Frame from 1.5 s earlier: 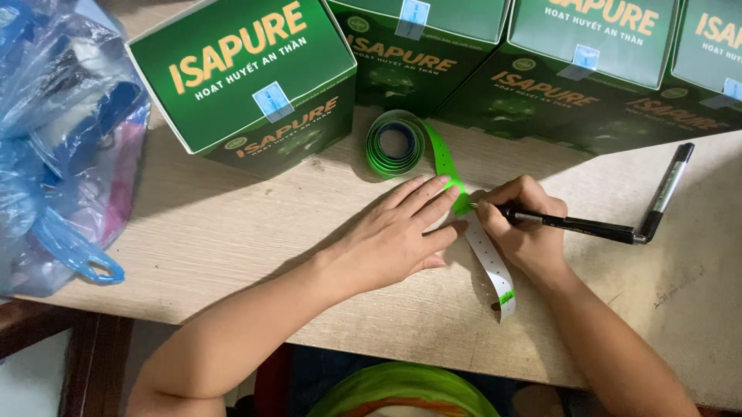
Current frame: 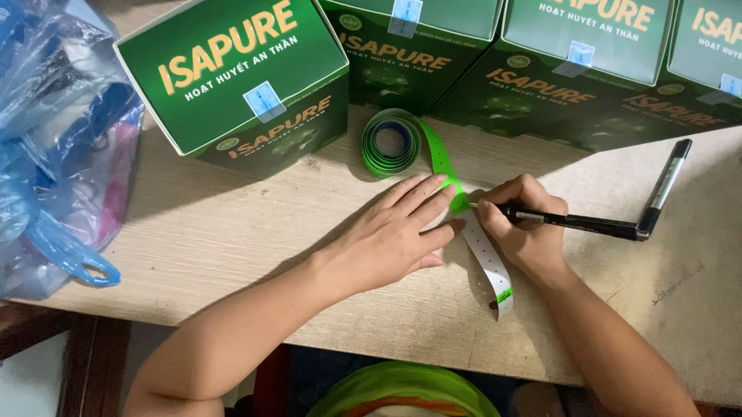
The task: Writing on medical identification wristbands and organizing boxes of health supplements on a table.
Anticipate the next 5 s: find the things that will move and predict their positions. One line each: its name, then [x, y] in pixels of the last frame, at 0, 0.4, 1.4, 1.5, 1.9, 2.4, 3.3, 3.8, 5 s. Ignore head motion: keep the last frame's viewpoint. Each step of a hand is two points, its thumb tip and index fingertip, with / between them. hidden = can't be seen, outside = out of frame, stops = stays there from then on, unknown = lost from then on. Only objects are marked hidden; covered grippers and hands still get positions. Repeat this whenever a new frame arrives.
black ballpoint pen: [562, 221] [552, 231] [546, 229] [546, 228] [549, 223] [558, 209] [548, 208] [507, 224] [479, 227]
roll of green labels with white backing strip: [444, 173] [445, 172] [443, 171] [443, 171] [441, 170] [441, 170] [441, 179] [453, 161] [449, 156]
small green sticker label: hidden hidden hidden hidden hidden hidden hidden [476, 176] [474, 192]
left hand: [439, 264]/[445, 232] [438, 266]/[440, 232] [436, 266]/[441, 231] [436, 265]/[441, 231] [436, 265]/[440, 232] [439, 256]/[448, 223] [432, 200]/[451, 187] [448, 179]/[476, 164] [459, 199]/[464, 187]
right hand: [484, 204]/[494, 207] [474, 215]/[485, 212] [467, 216]/[480, 211] [469, 215]/[481, 210] [471, 208]/[482, 208] [481, 196]/[491, 197] [497, 175]/[483, 170] [471, 186]/[464, 181] [445, 195]/[450, 187]

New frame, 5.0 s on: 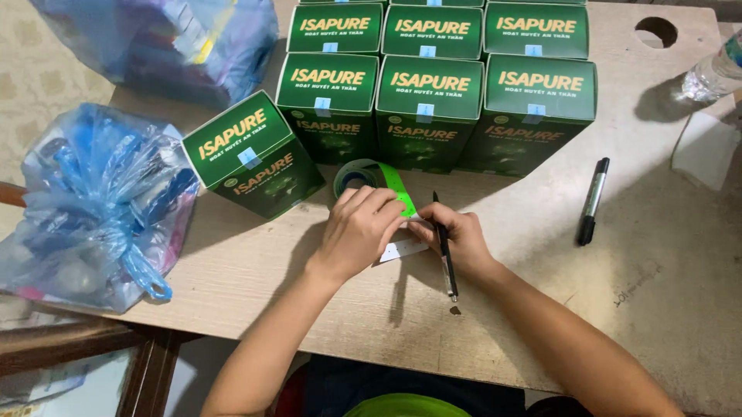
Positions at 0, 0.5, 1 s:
left hand: [401, 219]/[401, 209] [429, 165]/[425, 162] outside

